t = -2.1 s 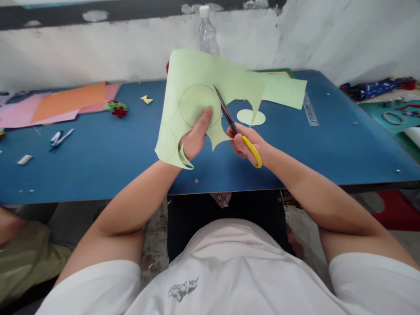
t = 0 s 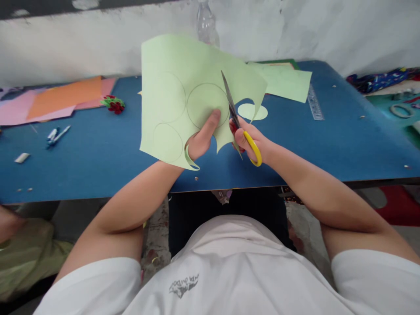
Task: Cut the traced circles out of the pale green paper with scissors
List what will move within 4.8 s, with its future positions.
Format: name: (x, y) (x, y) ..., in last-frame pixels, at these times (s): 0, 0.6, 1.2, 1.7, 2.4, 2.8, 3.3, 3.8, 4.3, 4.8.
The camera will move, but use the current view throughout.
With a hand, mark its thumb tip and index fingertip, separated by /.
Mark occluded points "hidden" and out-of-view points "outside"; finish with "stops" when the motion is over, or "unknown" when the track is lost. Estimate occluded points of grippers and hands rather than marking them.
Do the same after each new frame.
pale green paper sheet with traced circles: (198, 89) (203, 89) (201, 87) (200, 87) (201, 87) (202, 87) (202, 86) (203, 86) (207, 82) (207, 82)
left hand: (225, 110)/(220, 109) (222, 109)/(220, 110) (218, 111)/(218, 108) (216, 112)/(217, 107) (216, 113)/(212, 102) (215, 112)/(214, 107) (214, 111)/(214, 105) (215, 109)/(216, 108) stops
right hand: (231, 131)/(227, 134) (232, 129)/(230, 134) (233, 130)/(229, 133) (232, 131)/(233, 135) stops

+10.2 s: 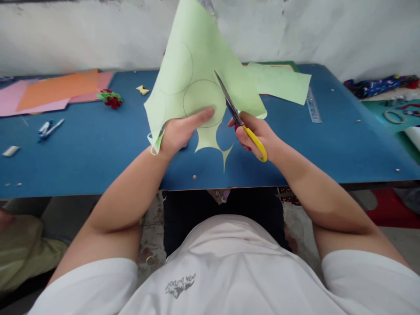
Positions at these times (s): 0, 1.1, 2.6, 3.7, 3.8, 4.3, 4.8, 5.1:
pale green paper sheet with traced circles: (200, 74) (207, 85) (204, 83) (204, 82) (204, 82) (201, 84) stops
left hand: (216, 111)/(211, 110) (217, 113)/(216, 96) (213, 114)/(212, 100) unknown
right hand: (233, 128)/(229, 130) (234, 130)/(235, 136) (234, 132)/(239, 137) (233, 135)/(238, 139) (233, 134)/(238, 139) (231, 137)/(238, 140) stops

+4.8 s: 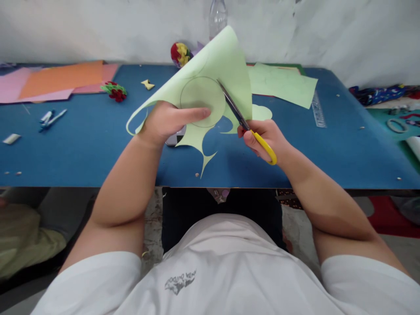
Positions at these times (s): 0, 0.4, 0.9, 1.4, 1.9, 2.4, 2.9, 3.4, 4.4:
pale green paper sheet with traced circles: (208, 81) (208, 83) (207, 84) (212, 82) (212, 83) (213, 86) (214, 89) (216, 90) (220, 95)
left hand: (214, 110)/(212, 91) (211, 111)/(210, 92) (210, 112)/(210, 93) (217, 99)/(210, 85) (216, 92)/(213, 82) (215, 98)/(218, 87) (214, 100)/(214, 96) (217, 103)/(216, 98) (220, 108)/(217, 104)
right hand: (238, 138)/(243, 141) (238, 139)/(244, 142) (239, 141)/(246, 143) (239, 135)/(247, 140) (238, 133)/(247, 139) (239, 128)/(246, 139) (233, 130)/(238, 137) (240, 131)/(239, 134) (241, 130)/(239, 134)

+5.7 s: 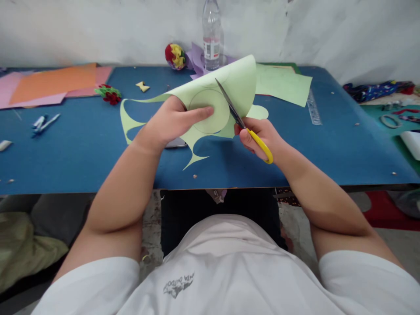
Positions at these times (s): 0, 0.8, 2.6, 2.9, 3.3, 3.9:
pale green paper sheet with traced circles: (214, 94) (213, 96) hidden (246, 71) (244, 73) (232, 77)
yellow-handled scissors: (242, 125) (242, 126) (254, 111) (257, 107) (255, 109) (248, 116)
right hand: (236, 132)/(240, 138) (235, 133)/(241, 139) (247, 117)/(245, 127) (249, 110)/(249, 123) (246, 111)/(246, 124) (237, 122)/(240, 129)

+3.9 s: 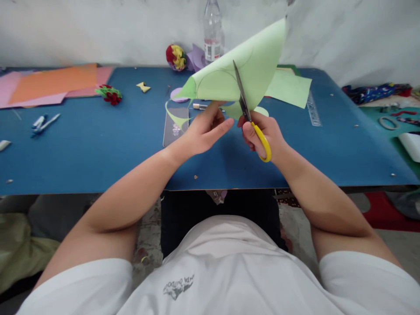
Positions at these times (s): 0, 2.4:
yellow-handled scissors: (249, 117) (242, 123)

